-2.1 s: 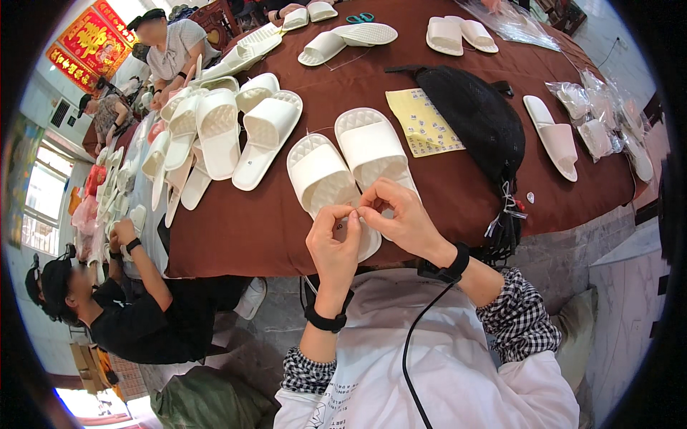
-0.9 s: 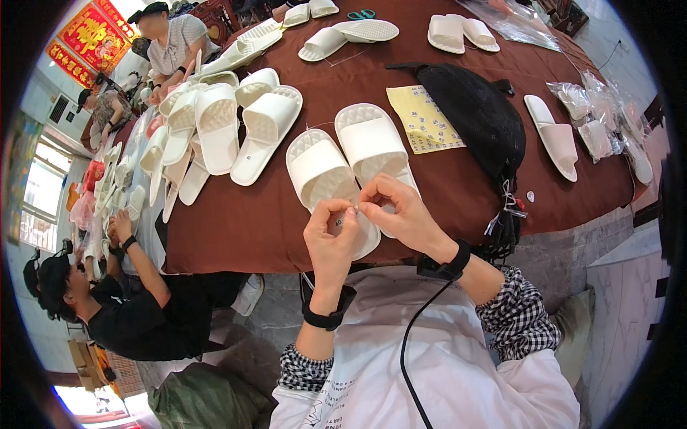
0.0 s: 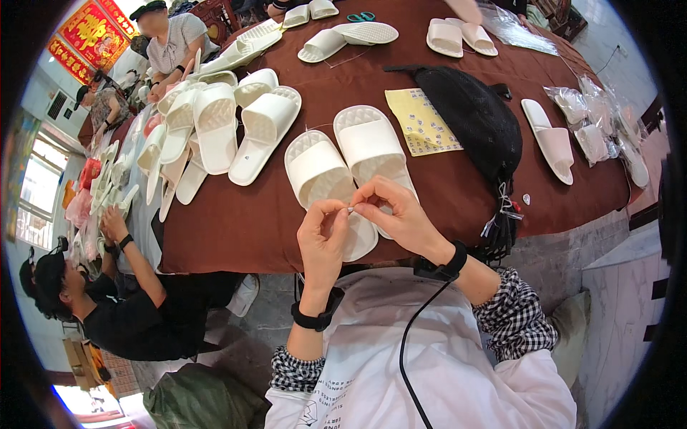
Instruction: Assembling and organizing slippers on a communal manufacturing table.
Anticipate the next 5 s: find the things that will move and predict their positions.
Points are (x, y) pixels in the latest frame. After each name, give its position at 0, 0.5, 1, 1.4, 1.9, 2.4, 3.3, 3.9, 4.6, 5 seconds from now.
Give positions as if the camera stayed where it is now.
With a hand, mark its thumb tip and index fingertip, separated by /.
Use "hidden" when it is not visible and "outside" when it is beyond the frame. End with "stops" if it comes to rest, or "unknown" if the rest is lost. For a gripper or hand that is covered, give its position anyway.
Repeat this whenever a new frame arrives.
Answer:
small size sticker: (350, 209) (350, 226) (354, 228) (355, 229) (345, 224) (337, 221) (339, 221) hidden hidden hidden
left hand: (343, 211)/(344, 209) (340, 233)/(347, 230) (340, 232)/(352, 234) (343, 232)/(354, 234) (325, 234)/(325, 225) (331, 238)/(326, 222) (337, 240)/(336, 227) (333, 242)/(332, 226) (328, 245)/(328, 221) (349, 229)/(343, 225)
right hand: (358, 208)/(355, 204) (358, 217)/(359, 220) (357, 224)/(356, 222) (359, 229)/(358, 225) (351, 221)/(355, 217) (345, 217)/(350, 212) (345, 212)/(349, 204) (337, 211)/(342, 205) (342, 210)/(338, 205) (354, 207)/(349, 199)

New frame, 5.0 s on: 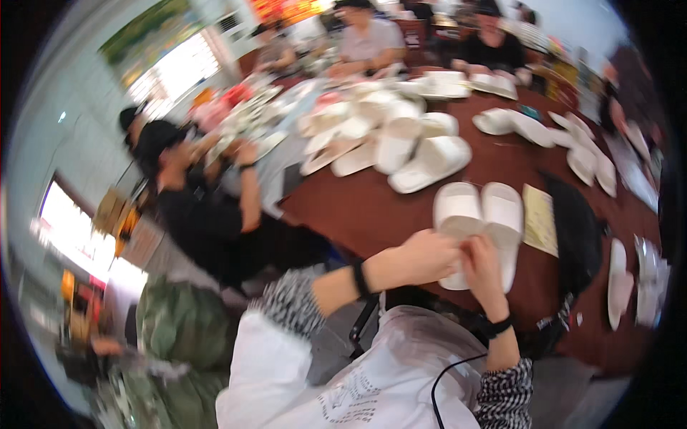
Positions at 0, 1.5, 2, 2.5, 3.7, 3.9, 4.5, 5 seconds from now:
white slide slipper: (531, 129) (531, 129) (531, 129) (531, 129) (521, 122) (519, 124) (524, 126) (531, 100)
white slide slipper: (495, 121) (495, 121) (495, 121) (495, 121) (495, 121) (495, 121) (495, 121) (506, 142)
left hand: (454, 268)/(452, 262) (529, 291)/(536, 274) (476, 308)/(489, 268) (498, 301)/(501, 264) (470, 295)/(480, 271) (471, 292)/(480, 269) (469, 291)/(480, 270) (469, 285)/(480, 261)
right hand: (465, 255)/(465, 247) (508, 291)/(508, 275) (553, 223)/(547, 218) (511, 172)/(509, 168) (529, 145)/(529, 133) (520, 141)/(530, 138) (530, 144)/(530, 146) (553, 120)/(544, 116)

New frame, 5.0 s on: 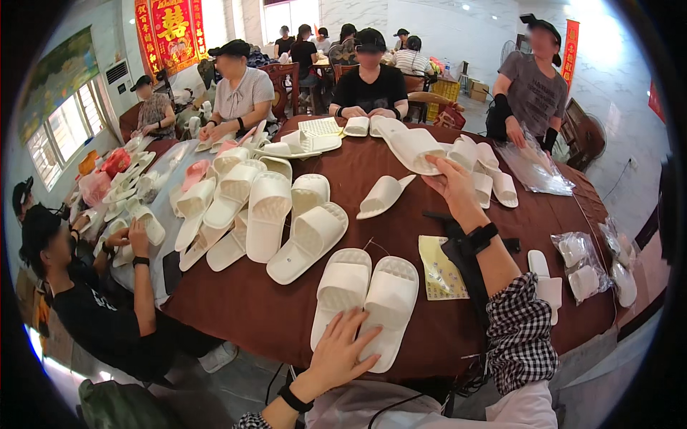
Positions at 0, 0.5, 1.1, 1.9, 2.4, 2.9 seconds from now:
white slide slipper: (341, 295) (341, 286) (267, 220) (235, 189) stops
white slide slipper: (389, 309) (388, 313) (329, 232) (288, 211) (280, 225) (280, 225)
white slide slipper: (410, 145) (431, 150) (454, 150) (370, 220) (392, 256) (404, 275)
white slide slipper: (384, 195) (394, 255) (399, 260) (345, 314) (368, 308) (363, 308)
left hand: (378, 354)/(382, 329) (379, 316)/(378, 290) (324, 231)/(315, 222) (291, 244)/(282, 220) (319, 305)/(323, 282) (369, 335)/(365, 300)
right hand: (438, 159)/(426, 156) (490, 177)/(466, 160) (527, 201)/(504, 179) (466, 238)/(430, 222) (442, 273)/(423, 262) (435, 296)/(424, 284)

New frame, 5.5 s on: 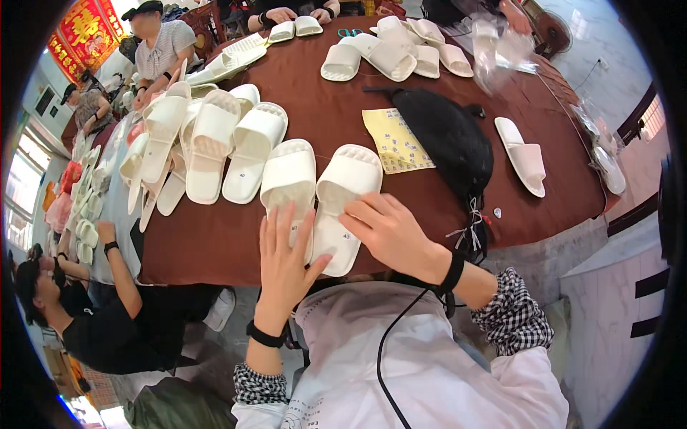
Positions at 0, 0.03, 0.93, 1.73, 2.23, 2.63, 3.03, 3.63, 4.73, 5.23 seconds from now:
white slide slipper: (345, 204) (345, 204) (350, 187) stops
left hand: (324, 250)/(305, 212) (328, 255)/(309, 214) (372, 255)/(346, 217) (363, 254)/(352, 211) (358, 253)/(359, 216) (355, 254)/(358, 218) unknown
right hand: (357, 229)/(346, 217) (359, 236)/(348, 223) (372, 214)/(370, 202) (404, 146)/(406, 144) (400, 144)/(402, 142) (401, 145)/(404, 142) (400, 146)/(402, 144) (401, 146)/(402, 145) (363, 212)/(354, 205) (413, 149)/(412, 150)

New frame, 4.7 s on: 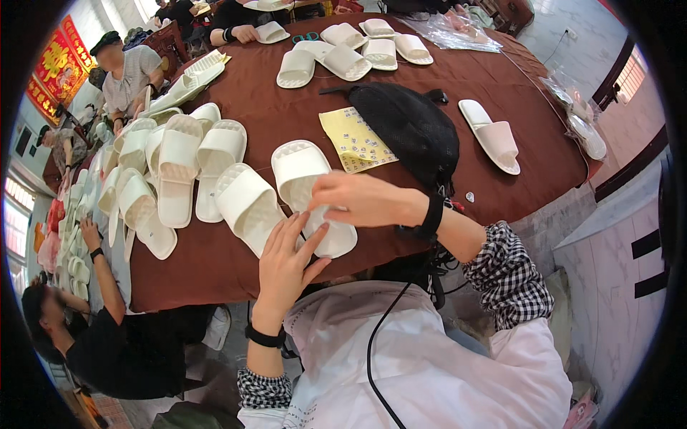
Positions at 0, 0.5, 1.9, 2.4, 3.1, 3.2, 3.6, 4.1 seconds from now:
white slide slipper: (251, 208) (251, 208) (259, 215) (260, 214) (265, 211) stops
left hand: (327, 258)/(326, 226) (327, 259)/(327, 226) (299, 270)/(278, 238) (301, 270)/(283, 235) (310, 268)/(291, 235) (310, 268)/(291, 234) (310, 267)/(291, 236) (305, 264)/(287, 234)
right hand: (328, 215)/(318, 210) (374, 145)/(374, 146) (278, 230)/(283, 226) (285, 231)/(287, 225) (289, 222)/(289, 214) (288, 221)/(288, 214) (294, 222)/(291, 216) (319, 238)/(294, 226)

